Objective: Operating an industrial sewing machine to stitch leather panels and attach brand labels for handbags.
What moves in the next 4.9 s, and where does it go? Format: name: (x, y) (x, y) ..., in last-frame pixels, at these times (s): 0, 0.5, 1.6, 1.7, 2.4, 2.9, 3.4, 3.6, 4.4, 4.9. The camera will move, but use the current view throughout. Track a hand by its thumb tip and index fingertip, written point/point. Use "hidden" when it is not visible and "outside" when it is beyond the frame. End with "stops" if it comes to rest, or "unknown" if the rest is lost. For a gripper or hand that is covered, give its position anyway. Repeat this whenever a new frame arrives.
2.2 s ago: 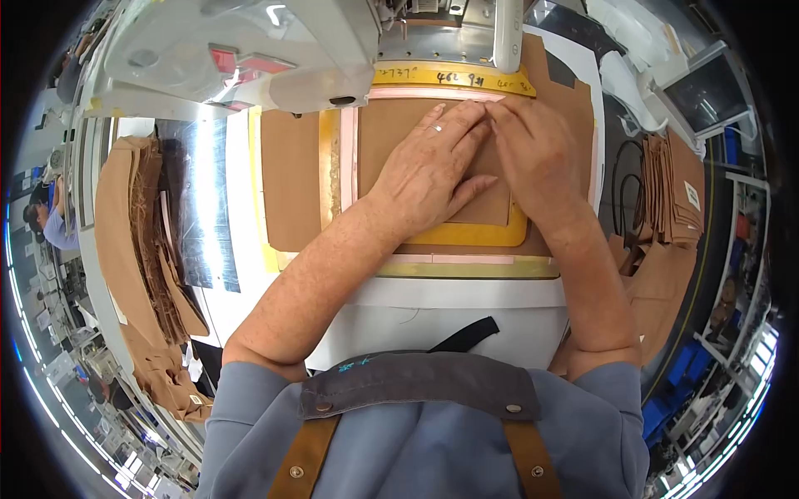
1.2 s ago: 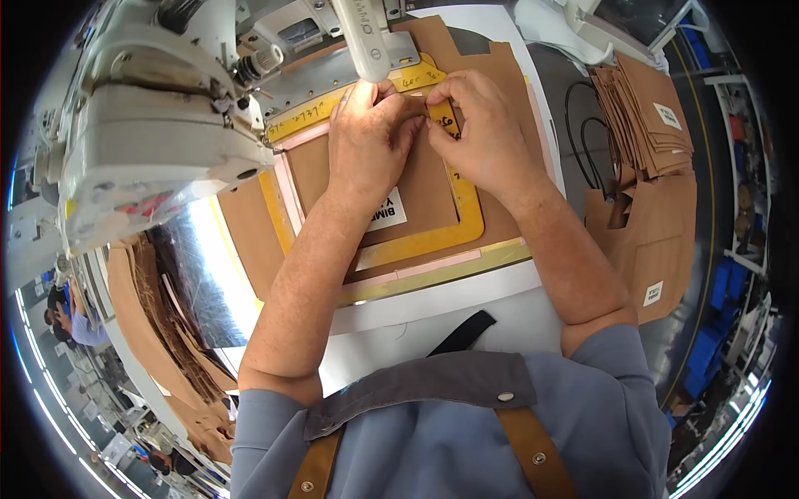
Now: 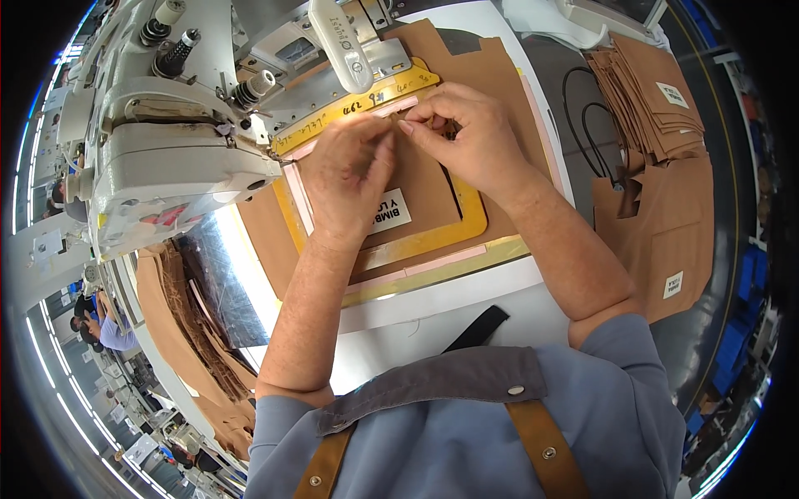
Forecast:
left hand: (390, 139)/(385, 122) (390, 126)/(388, 116) (391, 119)/(394, 113) (392, 119)/(393, 114) (402, 112)/(393, 110) (410, 116)/(409, 107) (411, 117)/(404, 107) (406, 111)/(390, 96) (410, 105)/(395, 108) (398, 176)/(380, 137)
right hand: (410, 129)/(413, 118) (410, 129)/(412, 122) (415, 126)/(415, 117) (414, 125)/(413, 116) (423, 119)/(425, 117) (428, 120)/(436, 118) (433, 104)/(442, 102) (434, 105)/(442, 103) (439, 152)/(433, 134) (435, 152)/(427, 119)

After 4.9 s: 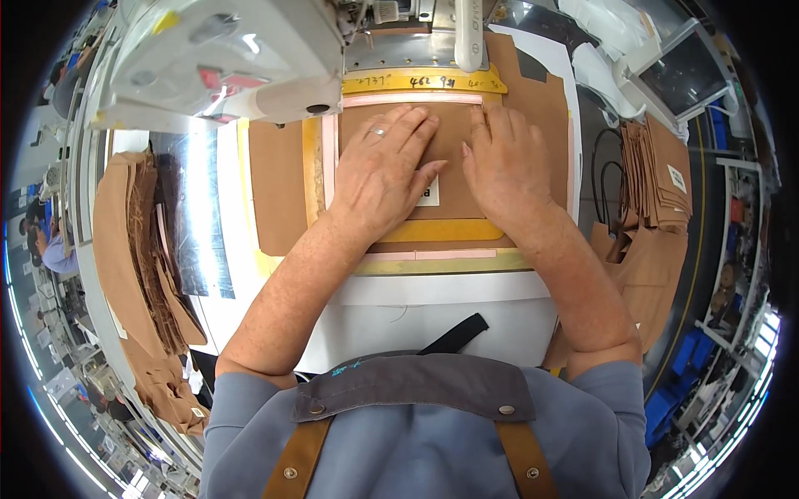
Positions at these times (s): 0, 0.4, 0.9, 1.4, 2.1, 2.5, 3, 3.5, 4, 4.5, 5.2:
brown fabric pocket with white brand label: (418, 162) (418, 161) (416, 157) (414, 155) (404, 156) (386, 158) (361, 159) (338, 162) (316, 165) (293, 171) (288, 175)
large brown fabric bag panel: (412, 160) (409, 159) (407, 155) (406, 153) (399, 152) (385, 153) (361, 154) (346, 155) (329, 155) (308, 161) (301, 165)
left hand: (431, 161)/(431, 119) (453, 159)/(449, 114) (406, 163)/(389, 114) (398, 160)/(386, 116) (383, 157)/(378, 116) (362, 158)/(358, 119) (339, 160)/(334, 117) (331, 163)/(318, 117) (318, 161)/(307, 118) (335, 172)/(332, 128) (341, 174)/(345, 124)
right hand: (468, 152)/(473, 120) (465, 150)/(460, 110) (434, 154)/(443, 110) (434, 154)/(434, 109) (427, 156)/(426, 110) (407, 157)/(410, 110) (387, 157)/(388, 108) (369, 158)/(374, 110) (361, 162)/(370, 119) (349, 169)/(349, 125) (358, 205)/(351, 180)

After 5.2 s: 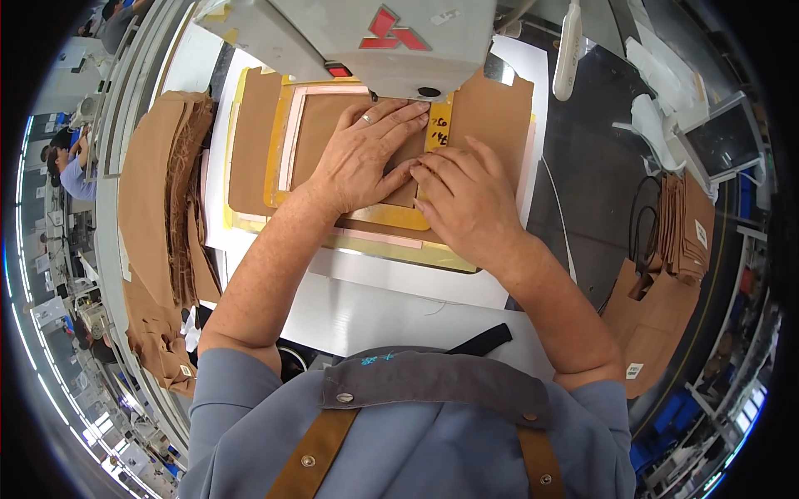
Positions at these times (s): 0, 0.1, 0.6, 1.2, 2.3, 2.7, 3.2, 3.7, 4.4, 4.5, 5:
brown fabric pocket with white brand label: (360, 150) (360, 149) (359, 149) (359, 148) (363, 141) (362, 124) (364, 107) (364, 98) (334, 89) stops
large brown fabric bag panel: (375, 143) (375, 144) (376, 145) (372, 143) (379, 136) (381, 122) (381, 108) (388, 103) stops
left hand: (410, 163)/(425, 116) (410, 161)/(425, 115) (414, 157)/(423, 114) (416, 158)/(431, 111) (414, 153)/(423, 112) (419, 136)/(426, 113) (411, 132)/(424, 113) (402, 153)/(410, 133) (404, 127)/(405, 105) (408, 130)/(410, 104) (403, 144)/(400, 107)
right hand: (423, 195)/(423, 169) (423, 205)/(425, 181) (420, 220)/(419, 204) (423, 229)/(419, 202) (420, 223)/(416, 200) (421, 208)/(416, 182) (428, 182)/(425, 156) (433, 158)/(429, 133) (447, 125)/(451, 100) (449, 127)/(453, 101) (445, 128)/(447, 103)

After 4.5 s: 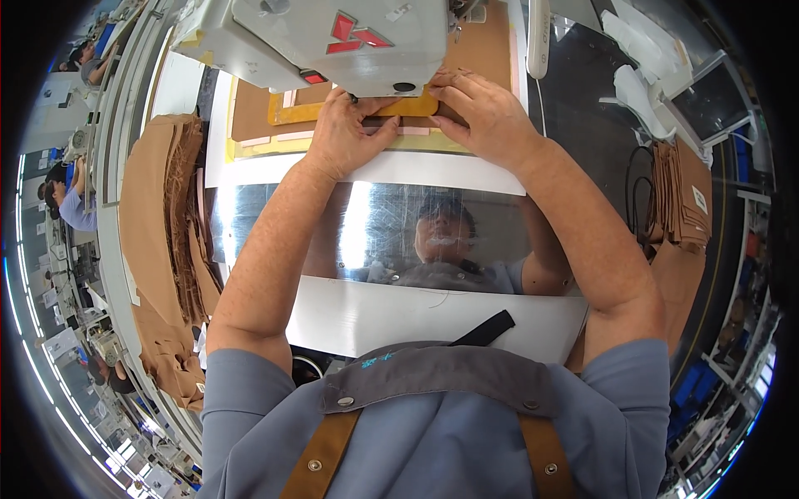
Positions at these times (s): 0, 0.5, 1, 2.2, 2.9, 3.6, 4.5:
brown fabric pocket with white brand label: (318, 95) (317, 95) (332, 90) (332, 90) (514, 183) (465, 227) (447, 218)
large brown fabric bag panel: (375, 100) (370, 99) (366, 96) (456, 65) (526, 142) (465, 211) (458, 216)
left hand: (395, 128)/(393, 102) (391, 141)/(384, 106) (334, 233)/(312, 197) (343, 229)/(326, 196) (428, 230)/(417, 167) (375, 290)/(373, 244) (362, 284)/(360, 239)
right hand: (434, 120)/(435, 94) (430, 121)/(429, 97) (440, 126)/(445, 89) (557, 118)/(567, 98) (552, 254)/(553, 244) (540, 288)/(561, 280) (535, 287)/(554, 293)

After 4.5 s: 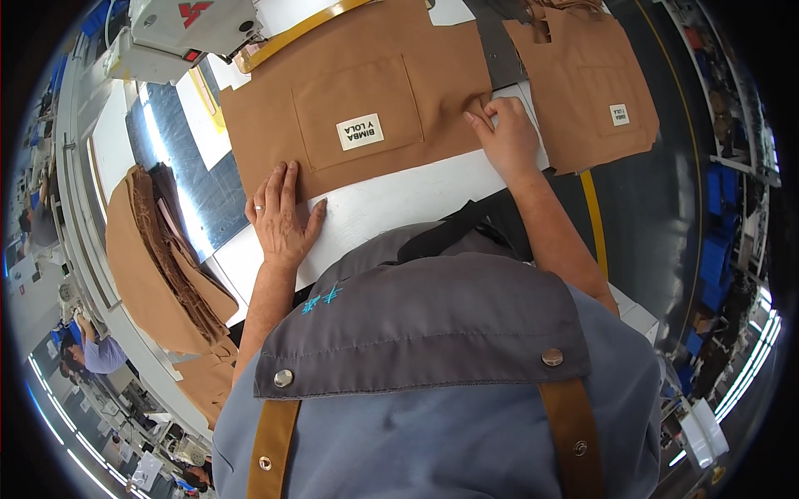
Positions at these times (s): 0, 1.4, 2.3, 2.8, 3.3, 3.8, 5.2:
brown fabric pocket with white brand label: (357, 112) (335, 122) (339, 96) (336, 102) (336, 103) (335, 103) (350, 102)
large brown fabric bag panel: (355, 97) (330, 107) (328, 94) stops
left hand: (321, 203)/(294, 163) (417, 128)/(405, 119) (407, 97)/(398, 93) (407, 100)/(395, 97) (407, 98)/(396, 97) (406, 101)/(397, 99) (405, 110)/(388, 96)
right hand: (467, 117)/(489, 113) (423, 122)/(423, 97) (406, 89)/(386, 57) (409, 87)/(394, 53) stops

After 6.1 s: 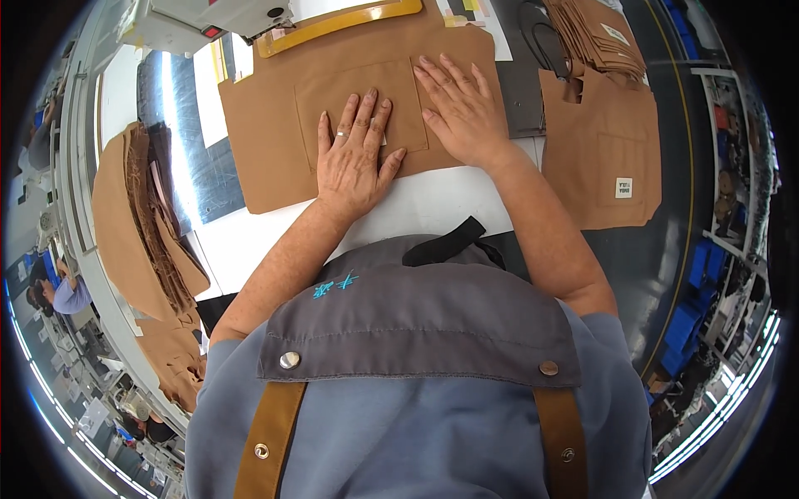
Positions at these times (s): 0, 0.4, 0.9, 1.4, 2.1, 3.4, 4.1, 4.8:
brown fabric pocket with white brand label: (362, 115) (358, 116) (360, 118) (366, 119) (359, 123) (615, 170) stops
large brown fabric bag panel: (360, 107) (358, 106) (358, 108) (363, 108) (362, 110) (611, 148) stops
right hand: (424, 110)/(418, 69) (424, 111)/(418, 70) (425, 111)/(419, 71) (471, 92)/(500, 61) (465, 91)/(472, 82) (523, 16)/(523, 3) outside (406, 42)/(405, 37)

